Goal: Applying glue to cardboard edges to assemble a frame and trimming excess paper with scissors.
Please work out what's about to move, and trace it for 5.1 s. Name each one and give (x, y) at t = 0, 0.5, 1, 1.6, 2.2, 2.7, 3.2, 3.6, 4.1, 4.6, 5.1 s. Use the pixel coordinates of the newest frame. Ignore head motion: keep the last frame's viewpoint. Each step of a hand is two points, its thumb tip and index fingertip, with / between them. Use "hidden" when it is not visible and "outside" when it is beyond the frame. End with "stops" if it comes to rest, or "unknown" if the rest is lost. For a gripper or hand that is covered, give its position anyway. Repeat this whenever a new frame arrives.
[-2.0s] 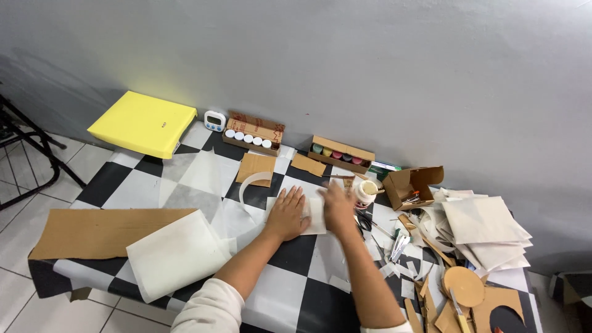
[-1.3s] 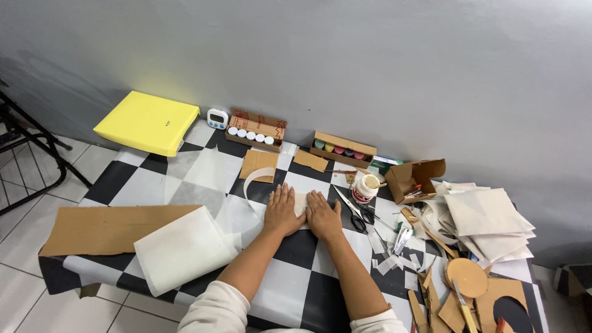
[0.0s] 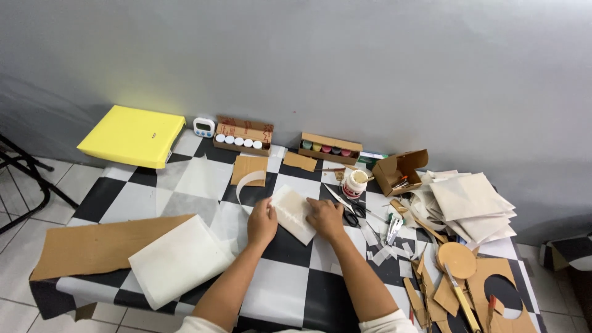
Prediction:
folded white glued paper piece: (294, 214) (312, 204) (323, 204) (312, 214) (318, 212) (317, 209) (304, 195) (301, 207) (291, 195) stops
black-handled scissors: (345, 207) (345, 207) (345, 207) (345, 207) (345, 207) (345, 207) (345, 207) (345, 207) (354, 188) (352, 191) (355, 197)
left hand: (272, 208)/(271, 200) (305, 205)/(304, 201) (315, 202)/(319, 205) (304, 200)/(302, 200) (308, 192)/(309, 195) (307, 185)/(308, 189) (310, 225)/(312, 218) (313, 214)/(317, 205) (314, 208)/(310, 193) (308, 201)/(297, 182) (309, 195)/(309, 184)
right hand: (308, 218)/(307, 199) (317, 213)/(320, 203) (336, 203)/(338, 200) (343, 199)/(341, 190) (335, 191)/(332, 194) (333, 191)/(333, 194) (338, 197)/(325, 193) (330, 217)/(333, 220) (354, 221)/(354, 211) (358, 216)/(354, 208) (357, 227)/(358, 219)

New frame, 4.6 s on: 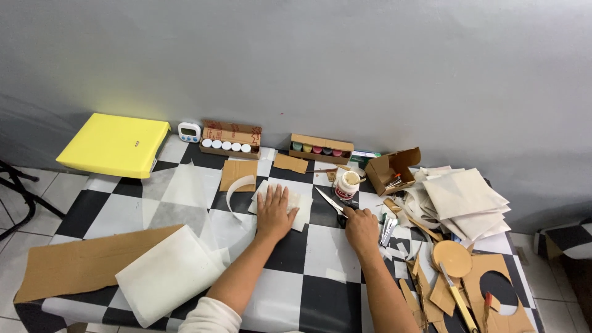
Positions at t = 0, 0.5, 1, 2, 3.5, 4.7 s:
black-handled scissors: (337, 208) (339, 218) (336, 214) (323, 206) (323, 223) (317, 226)
left hand: (298, 208)/(286, 189) (299, 201)/(299, 190) (301, 209)/(298, 192) (301, 210)/(295, 191) stops
right hand: (350, 220)/(345, 211) (349, 232)/(349, 224) (347, 239)/(346, 220) (332, 231)/(332, 213) (340, 252)/(331, 234) (335, 244)/(323, 234)

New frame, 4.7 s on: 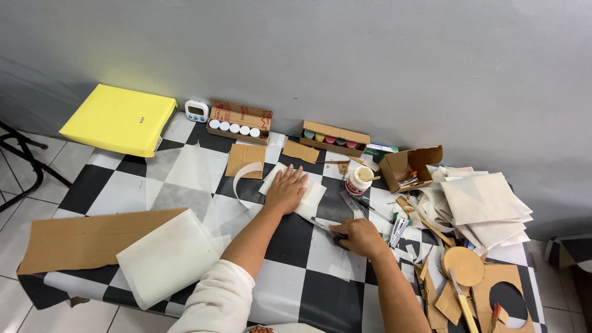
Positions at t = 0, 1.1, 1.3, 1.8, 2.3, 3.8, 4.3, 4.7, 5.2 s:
folded white glued paper piece: (294, 191) (303, 204) (304, 207) (309, 215) (320, 206) (315, 213) (310, 215) (297, 211) (301, 203)
black-handled scissors: (330, 233) (361, 217) (372, 234) (372, 234) (372, 234) (372, 234) (372, 234) (357, 223) (360, 223)
left hand: (305, 189)/(307, 177) (303, 199)/(302, 184) (297, 195)/(290, 181) (306, 201)/(305, 190) (317, 203)/(320, 197) (307, 195)/(316, 191) (300, 196)/(306, 191) (290, 192)/(290, 182) (316, 221)/(299, 188)
right hand: (342, 241)/(331, 229) (361, 231)/(367, 213) (338, 223)/(337, 211) (335, 204)/(340, 189) (342, 200)/(348, 194) (324, 211)/(324, 208) (338, 203)/(344, 191) (367, 228)/(364, 218) (371, 231)/(367, 218)

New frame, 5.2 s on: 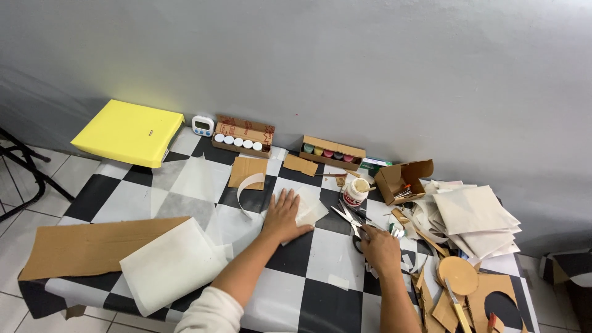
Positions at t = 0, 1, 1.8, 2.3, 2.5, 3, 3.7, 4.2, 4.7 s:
folded white glued paper piece: (300, 212) (299, 201) (300, 203) (298, 219) (300, 217) (306, 225) (313, 228) (316, 230) (318, 232)
black-handled scissors: (355, 225) (347, 229) (326, 239) (333, 246) (340, 246) (348, 249) (353, 249) stops
left hand: (314, 228)/(297, 197) (309, 212)/(297, 186) (308, 214)/(297, 189) (300, 213)/(296, 202) (301, 213)/(304, 205) (307, 215)/(313, 212) (312, 216)/(320, 214) (317, 220)/(323, 219) (320, 223)/(327, 223)
right hand: (367, 240)/(363, 228) (336, 249)/(351, 236) (329, 248)/(333, 238) (344, 251)/(340, 237) (347, 255)/(345, 237) (349, 260)/(351, 238) stops

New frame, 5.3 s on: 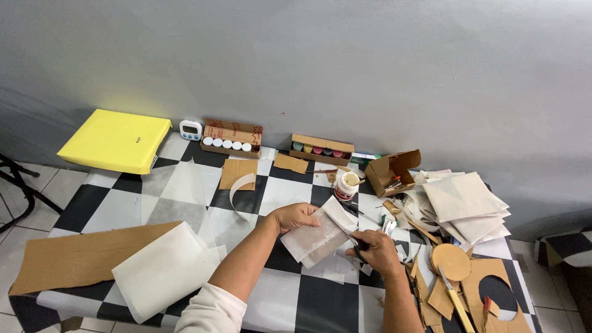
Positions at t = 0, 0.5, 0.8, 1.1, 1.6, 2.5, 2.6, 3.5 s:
folded white glued paper piece: (317, 233) (320, 235) (320, 235) (321, 236) (315, 214) (305, 208) (305, 209) (278, 189)
black-handled scissors: (351, 239) (352, 240) (352, 240) (352, 239) (366, 230) (339, 224) (332, 223) (329, 230)
left hand: (321, 225)/(328, 224) (322, 228)/(329, 227) (323, 228)/(330, 228) (324, 229)/(330, 230) (308, 209)/(314, 200) (295, 199)/(296, 191) (294, 202)/(294, 193) (277, 196)/(275, 186)
right hand: (346, 254)/(352, 234) (346, 254)/(363, 240) (346, 255)/(364, 241) (346, 252)/(363, 241) (354, 237)/(360, 226) (326, 227)/(334, 218) (319, 227)/(325, 216) (338, 239)/(324, 241)

